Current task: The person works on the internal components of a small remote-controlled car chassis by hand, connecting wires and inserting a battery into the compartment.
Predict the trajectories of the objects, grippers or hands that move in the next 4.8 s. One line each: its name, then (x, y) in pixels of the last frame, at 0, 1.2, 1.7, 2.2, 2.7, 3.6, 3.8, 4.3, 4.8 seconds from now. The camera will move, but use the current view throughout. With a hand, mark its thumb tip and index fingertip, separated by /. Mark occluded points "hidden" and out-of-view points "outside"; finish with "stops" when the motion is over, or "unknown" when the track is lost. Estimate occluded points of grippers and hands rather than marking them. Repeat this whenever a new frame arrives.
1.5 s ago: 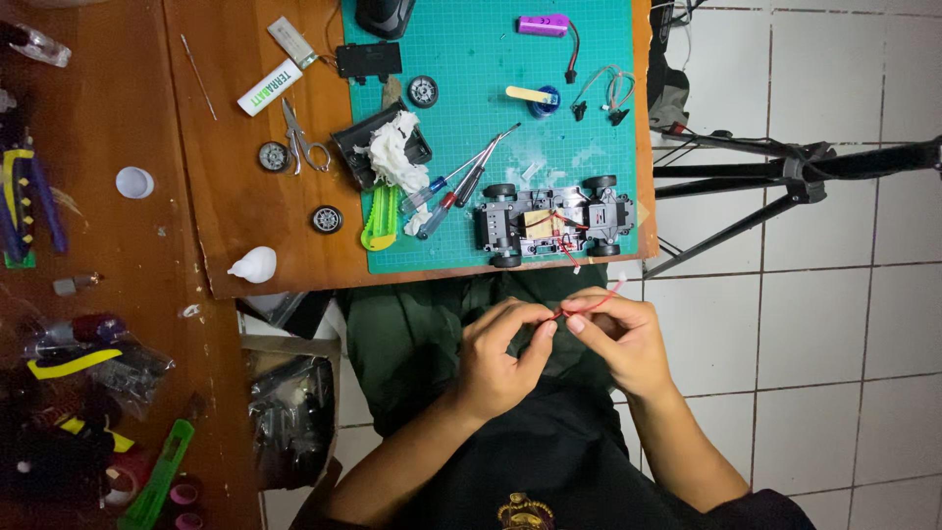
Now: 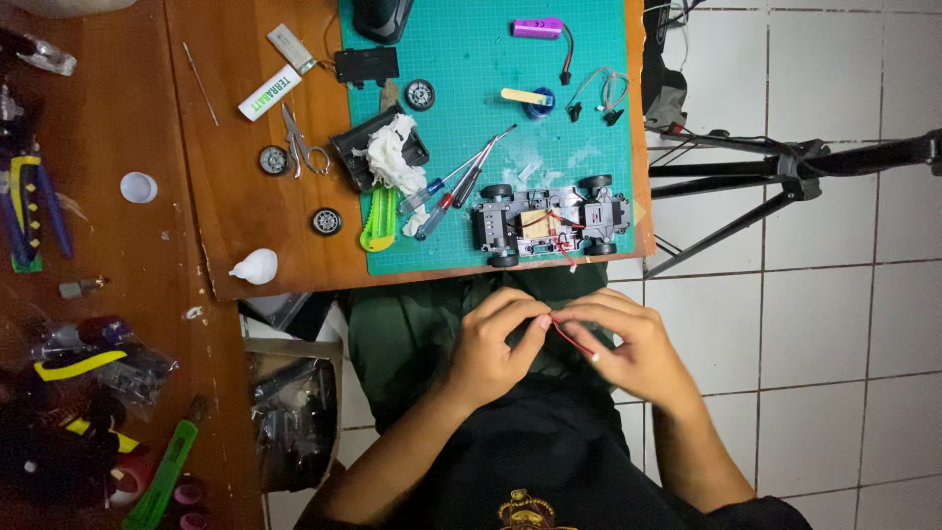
red wire with white connector: (571, 339) (509, 315) (465, 257) (532, 245) (632, 219) (586, 245) (572, 247) (565, 264) (586, 236)
left hand: (545, 318)/(545, 311) (496, 320)/(494, 311) (431, 259)/(436, 245) (529, 261)/(544, 258) (609, 233)/(606, 225) (557, 259)/(560, 241) (548, 259)/(544, 244) (568, 287)/(549, 260) (555, 254)/(542, 242)
right hand: (574, 336)/(562, 315) (519, 319)/(517, 308) (498, 270)/(496, 259) (545, 246)/(542, 232) (652, 223)/(659, 209) (607, 258)/(617, 239) (595, 266)/(602, 247) (588, 261)/(592, 255) (607, 225)/(603, 222)

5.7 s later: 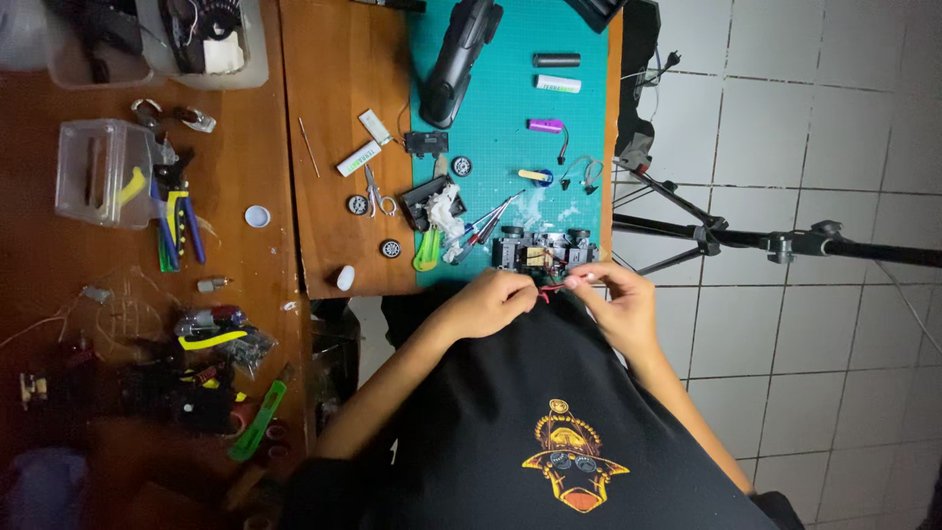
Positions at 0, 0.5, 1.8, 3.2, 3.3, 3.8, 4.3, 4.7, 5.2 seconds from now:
black RC car chassis: (545, 253) (545, 253) (539, 250) (574, 244) (569, 244) (546, 241) (533, 243) (535, 243) (546, 236)
red wire with white connector: (549, 290) (552, 274) hidden hidden hidden hidden hidden hidden (585, 242)
left hand: (534, 295)/(528, 302) (547, 286)/(548, 262) (500, 253)/(493, 258) (571, 287)/(557, 295) (556, 288)/(550, 280) (530, 270)/(533, 264) (526, 271)/(541, 264) (532, 265)/(544, 259) (546, 249)/(546, 256)
right hand: (572, 283)/(574, 274) (554, 279)/(558, 271) (557, 279)/(558, 227) (597, 294)/(559, 247) (582, 296)/(560, 261) (536, 283)/(546, 237) (539, 270)/(565, 256) (560, 266)/(572, 262) (576, 246)/(584, 250)

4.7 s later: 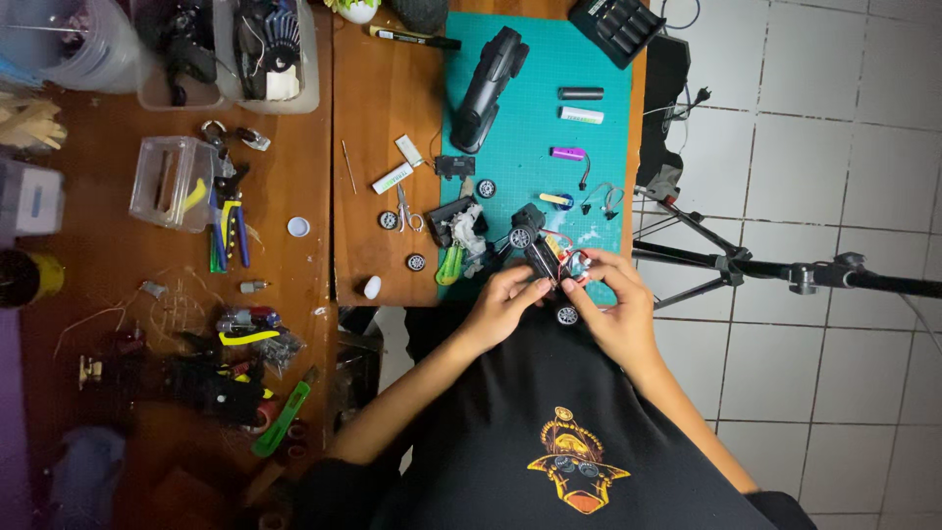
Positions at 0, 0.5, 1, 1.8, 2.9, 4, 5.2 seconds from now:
black RC car chassis: (548, 262) (559, 257) (552, 251) (544, 253) (537, 240) stops
red wire with white connector: hidden (597, 264) (605, 258) (573, 284) (536, 276) hidden hidden
left hand: (544, 283)/(557, 279) (558, 268)/(559, 276) (553, 262)/(551, 274) (541, 270)/(545, 275) (530, 287)/(530, 279) (547, 264)/(547, 249) (550, 272)/(547, 269)
right hand: (570, 285)/(582, 282) (588, 268)/(596, 272) (605, 259)/(611, 270) (578, 297)/(581, 291) (536, 287)/(544, 276) (552, 274)/(552, 270) (559, 272)/(556, 273)

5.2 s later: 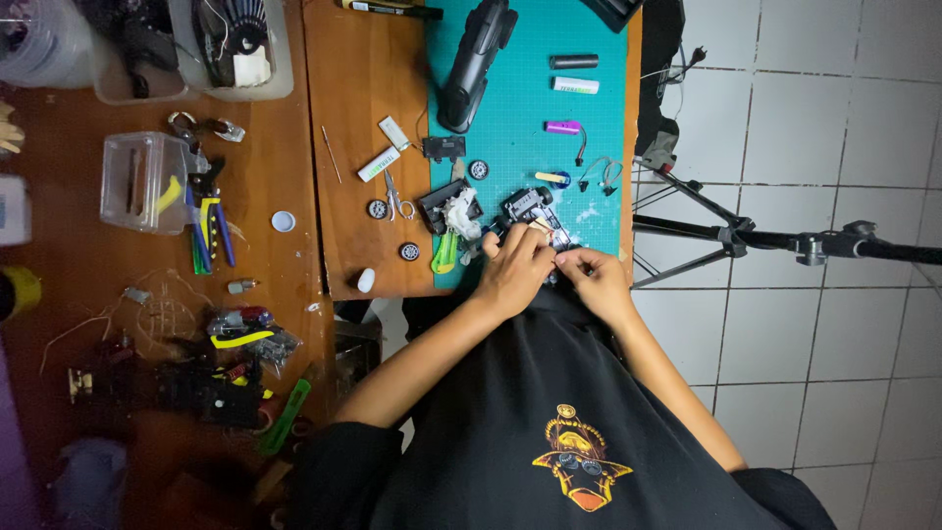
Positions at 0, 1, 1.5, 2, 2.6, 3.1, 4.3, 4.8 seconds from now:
left hand: (552, 266)/(549, 263) (540, 268)/(540, 263) (539, 270)/(540, 262) (533, 272)/(531, 264) (529, 278)/(528, 271) (527, 273)/(525, 267) (531, 270)/(526, 245) (523, 261)/(520, 253)
right hand: (562, 262)/(558, 263) (558, 264)/(563, 264) (549, 267)/(550, 255) (545, 279)/(554, 260) (542, 267)/(544, 259) (542, 268)/(545, 256) (554, 250)/(557, 241) (558, 242)/(562, 232)

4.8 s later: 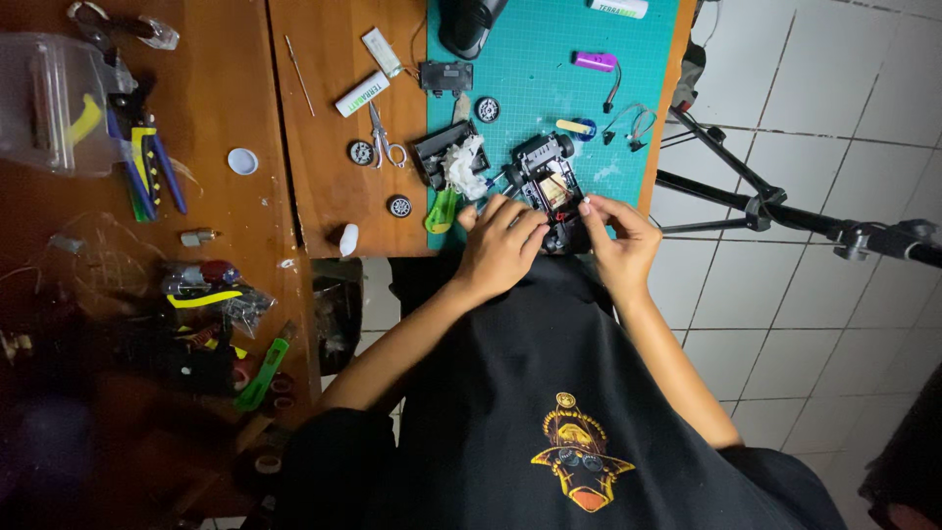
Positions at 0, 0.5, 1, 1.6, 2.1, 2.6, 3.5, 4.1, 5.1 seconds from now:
black RC car chassis: (552, 190) (551, 190) (549, 195) (554, 194) (564, 197) (572, 200) (581, 207) stops
red wire with white connector: (567, 215) (562, 214) (559, 219) (565, 217) (580, 230) (599, 255) (599, 262) (597, 259) (589, 266)
left hand: (546, 228)/(543, 220) (548, 234)/(540, 226) (548, 238)/(525, 214) (538, 215)/(543, 215) (556, 217)/(546, 222) (562, 238)/(554, 231) stops
right hand: (584, 207)/(590, 196) (584, 204)/(587, 196) (585, 205)/(589, 201) (591, 203)/(592, 195) (607, 210)/(613, 203) (608, 244)/(613, 235) (605, 249)/(616, 241) (605, 244)/(616, 237) (602, 249)/(615, 248)

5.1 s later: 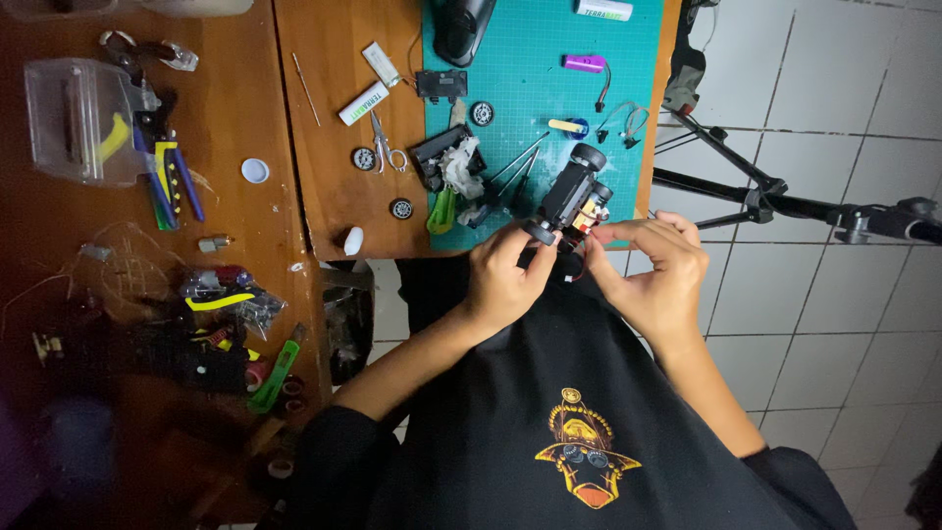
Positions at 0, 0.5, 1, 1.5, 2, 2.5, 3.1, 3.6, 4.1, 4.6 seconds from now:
black RC car chassis: (573, 199) (578, 202) (563, 192) (554, 206) (558, 219) (570, 212) (563, 240) (563, 262) (532, 241) (566, 180)
red wire with white connector: (578, 258) (579, 256) (580, 242) (547, 233) (542, 244) (546, 224) (538, 250) (533, 279) (503, 259) (540, 196)
left hand: (553, 238)/(547, 231) (555, 242)/(546, 234) (549, 223)/(543, 221) (529, 221)/(536, 224) (530, 232)/(544, 229) (537, 219)/(547, 217) (516, 260)/(510, 253) (519, 299)/(546, 295) (506, 237)/(518, 234) (493, 214)/(506, 205)
right hand: (590, 240)/(602, 239) (593, 239)/(604, 237) (610, 235)/(619, 218) (652, 236)/(656, 215) (630, 245)/(617, 202) (594, 267)/(597, 199) (587, 287)/(585, 219) (582, 308)/(590, 235) (545, 289)/(563, 220) (582, 237)/(604, 163)

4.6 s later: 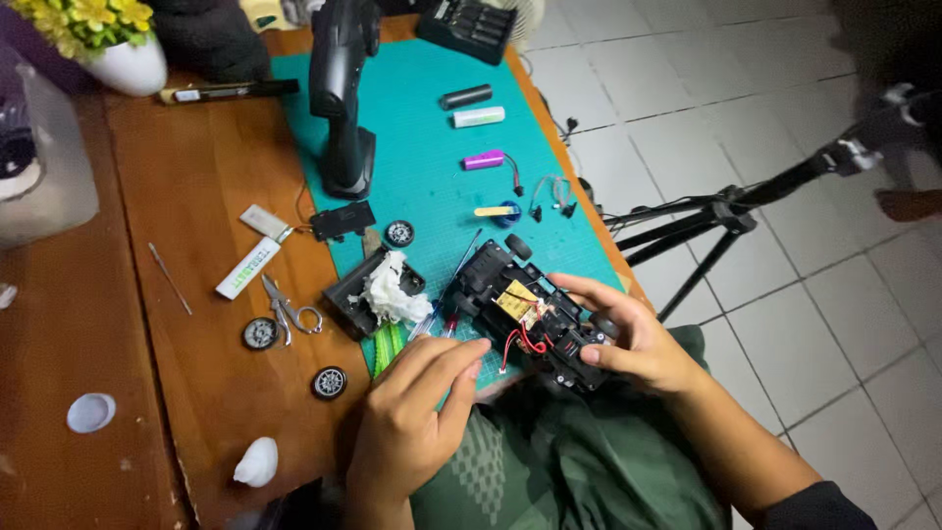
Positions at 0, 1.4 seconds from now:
red wire with white connector: (514, 343) (539, 354)
left hand: (468, 371)/(476, 348) (550, 376)/(547, 359)

